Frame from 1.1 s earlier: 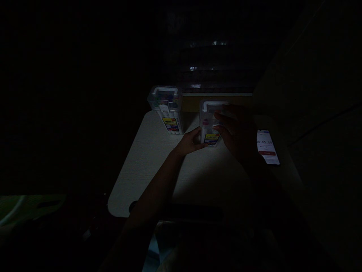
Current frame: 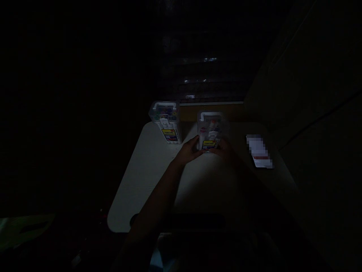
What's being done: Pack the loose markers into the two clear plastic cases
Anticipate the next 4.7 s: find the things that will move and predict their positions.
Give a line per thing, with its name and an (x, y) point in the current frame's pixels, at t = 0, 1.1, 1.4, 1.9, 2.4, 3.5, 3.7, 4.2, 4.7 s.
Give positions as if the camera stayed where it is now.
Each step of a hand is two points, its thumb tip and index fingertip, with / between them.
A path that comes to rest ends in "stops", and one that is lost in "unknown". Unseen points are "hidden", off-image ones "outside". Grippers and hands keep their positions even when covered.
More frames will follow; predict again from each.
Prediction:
clear plastic marker case with white handle (fully stocked set): (167, 123) (180, 128) (190, 131) (191, 132) stops
clear plastic marker case with white handle (partial set): (211, 132) (215, 130) (218, 131) stops
left hand: (206, 152)/(203, 139) (189, 145)/(180, 133) (198, 148)/(187, 136) (199, 149)/(188, 136) unknown
right hand: (208, 148)/(209, 139) (211, 145)/(212, 136) (214, 146)/(214, 137) (217, 147)/(216, 137) (235, 155)/(239, 141) (253, 161)/(260, 148) (250, 162)/(255, 149) (240, 143)/(251, 124) (223, 134)/(219, 124)

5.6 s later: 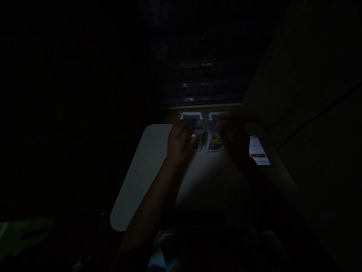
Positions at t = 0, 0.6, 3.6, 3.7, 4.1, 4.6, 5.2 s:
clear plastic marker case with white handle (fully stocked set): (192, 131) (191, 131) (189, 133) (189, 134) (189, 133) (188, 131) (175, 124)
large bunch of white markers with colored caps: hidden hidden (189, 126) (189, 126) (188, 125) (187, 124) (173, 117)
left hand: (201, 137)/(194, 135) (197, 132)/(195, 130) (175, 133)/(185, 130) (185, 143)/(185, 133) (194, 151)/(186, 137) (194, 149)/(185, 137) (184, 141)/(174, 132)
right hand: (220, 131)/(221, 130) (219, 134)/(221, 133) (213, 147)/(218, 133) (212, 148)/(217, 134) (212, 148)/(216, 135) (212, 149)/(217, 134) (216, 146)/(222, 134)

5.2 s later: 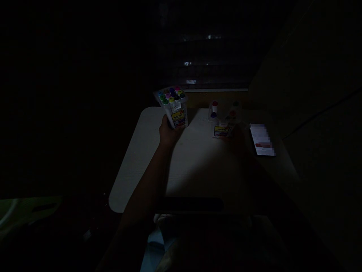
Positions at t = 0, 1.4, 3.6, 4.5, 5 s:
clear plastic marker case with white handle (partial set): (223, 122) (216, 134) hidden (218, 112) (218, 111)
small bunch of white markers: (223, 117) (213, 135) (205, 141) (202, 141) (202, 141)
left hand: (184, 127)/(174, 116) (201, 150)/(197, 125) (206, 148)/(201, 131) (176, 127)/(165, 117) (179, 123)/(168, 114)
right hand: (218, 134)/(226, 121) (226, 138)/(227, 116) unknown

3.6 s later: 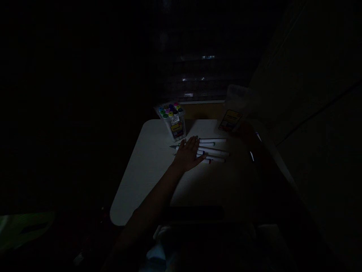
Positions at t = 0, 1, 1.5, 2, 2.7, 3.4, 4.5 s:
clear plastic marker case with white handle (fully stocked set): (175, 122) (175, 122) (173, 121) (168, 124) (167, 158) (184, 167) (178, 167)
large bunch of white markers with colored caps: (173, 114) (173, 114) (171, 114) (171, 120) (173, 158) (189, 166) (197, 166)
left hand: (205, 156)/(200, 140) (177, 137)/(166, 129) (179, 134)/(169, 126) (173, 137)/(158, 126) (160, 167)/(156, 151) (166, 175)/(177, 160) (160, 175)/(169, 159)

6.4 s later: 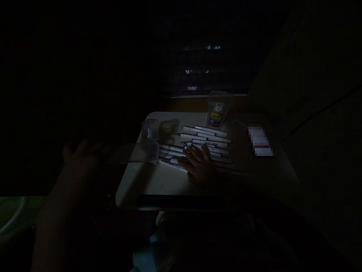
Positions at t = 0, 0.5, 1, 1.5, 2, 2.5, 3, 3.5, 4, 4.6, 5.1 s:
clear plastic marker case with white handle (fully stocked set): hidden (129, 149) (151, 125) (168, 105) (166, 110) (172, 112) (172, 113) (167, 113) (195, 111) (200, 131) (179, 114)
right hand: (188, 174)/(178, 160) (189, 174)/(180, 166) (189, 177)/(183, 163) (212, 148)/(208, 138) (229, 132)/(226, 124) (218, 120)/(213, 120) (216, 115)/(211, 114) (221, 110)/(215, 111) (213, 118)/(208, 91) (232, 100)/(223, 93) (217, 114)/(211, 113)

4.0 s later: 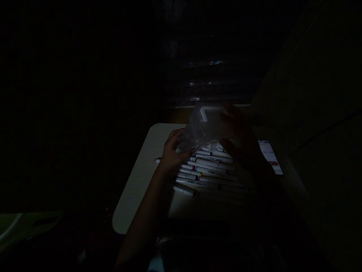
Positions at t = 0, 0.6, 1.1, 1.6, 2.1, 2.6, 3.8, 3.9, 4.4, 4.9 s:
clear plastic marker case with white handle (fully stocked set): (201, 130) (205, 149) (183, 131) (179, 132) (176, 133) (176, 136) (180, 137) (181, 137) (182, 136) (186, 138)
white marker with red band: (218, 153) (218, 153) (218, 153) (218, 153) (216, 152) (217, 152) (224, 135) (219, 135) (212, 135) (207, 138)
left hand: (195, 151)/(187, 130) (195, 167)/(198, 141) (182, 151)/(174, 131) unknown
right hand: (219, 140)/(214, 114) (239, 118)/(228, 110) (223, 132)/(216, 129) (214, 147)/(209, 146) (213, 154)/(210, 151) (214, 153)/(211, 151) (237, 134)/(243, 120) (232, 135)/(237, 123) (224, 136)/(221, 130) (220, 139)/(216, 133)

